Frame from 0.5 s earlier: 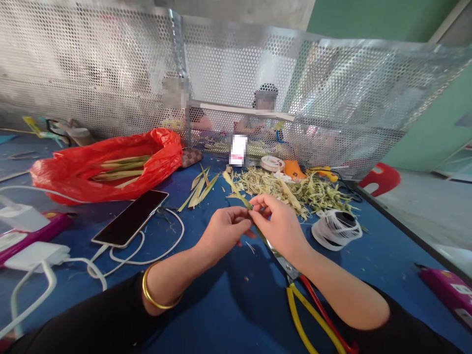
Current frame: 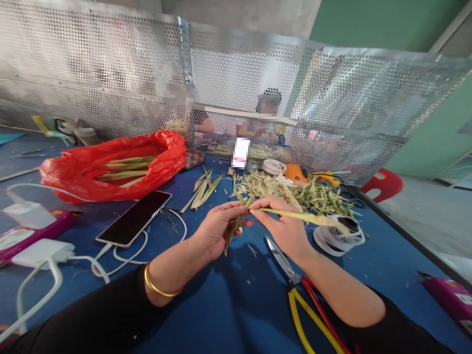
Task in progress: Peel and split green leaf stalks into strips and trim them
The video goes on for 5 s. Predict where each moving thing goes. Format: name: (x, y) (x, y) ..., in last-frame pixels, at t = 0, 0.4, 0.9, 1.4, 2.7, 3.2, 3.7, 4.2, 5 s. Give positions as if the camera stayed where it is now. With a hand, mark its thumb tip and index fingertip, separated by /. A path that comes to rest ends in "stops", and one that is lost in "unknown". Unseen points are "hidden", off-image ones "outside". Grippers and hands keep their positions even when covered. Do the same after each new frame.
split green leaf stalk: (249, 206) (253, 202) (251, 210) (254, 203) (273, 183) (259, 187) (261, 190) (263, 201) (262, 191)
left hand: (248, 210)/(246, 208) (250, 210)/(246, 205) (241, 200)/(238, 205) (250, 200)/(253, 215) (263, 184)/(262, 200) (264, 190)/(265, 192) (250, 168)/(269, 176) (266, 192)/(268, 206) (260, 201)/(262, 192)
right hand: (255, 209)/(252, 211) (262, 200)/(259, 202) (264, 197)/(262, 208) (257, 207)/(258, 205) (293, 186)/(283, 191) (270, 198)/(265, 192) (266, 201)/(263, 204) (271, 205)/(266, 207) (277, 195)/(270, 192)

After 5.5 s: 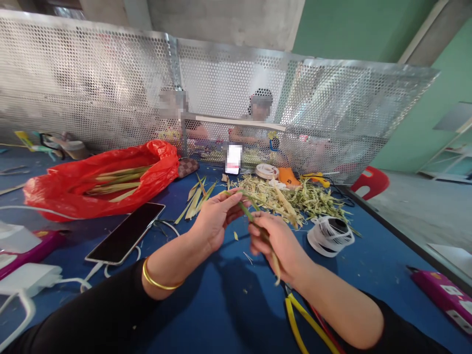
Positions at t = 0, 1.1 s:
split green leaf stalk: (248, 213) (257, 235)
left hand: (242, 196)/(242, 191) (263, 246)/(271, 254)

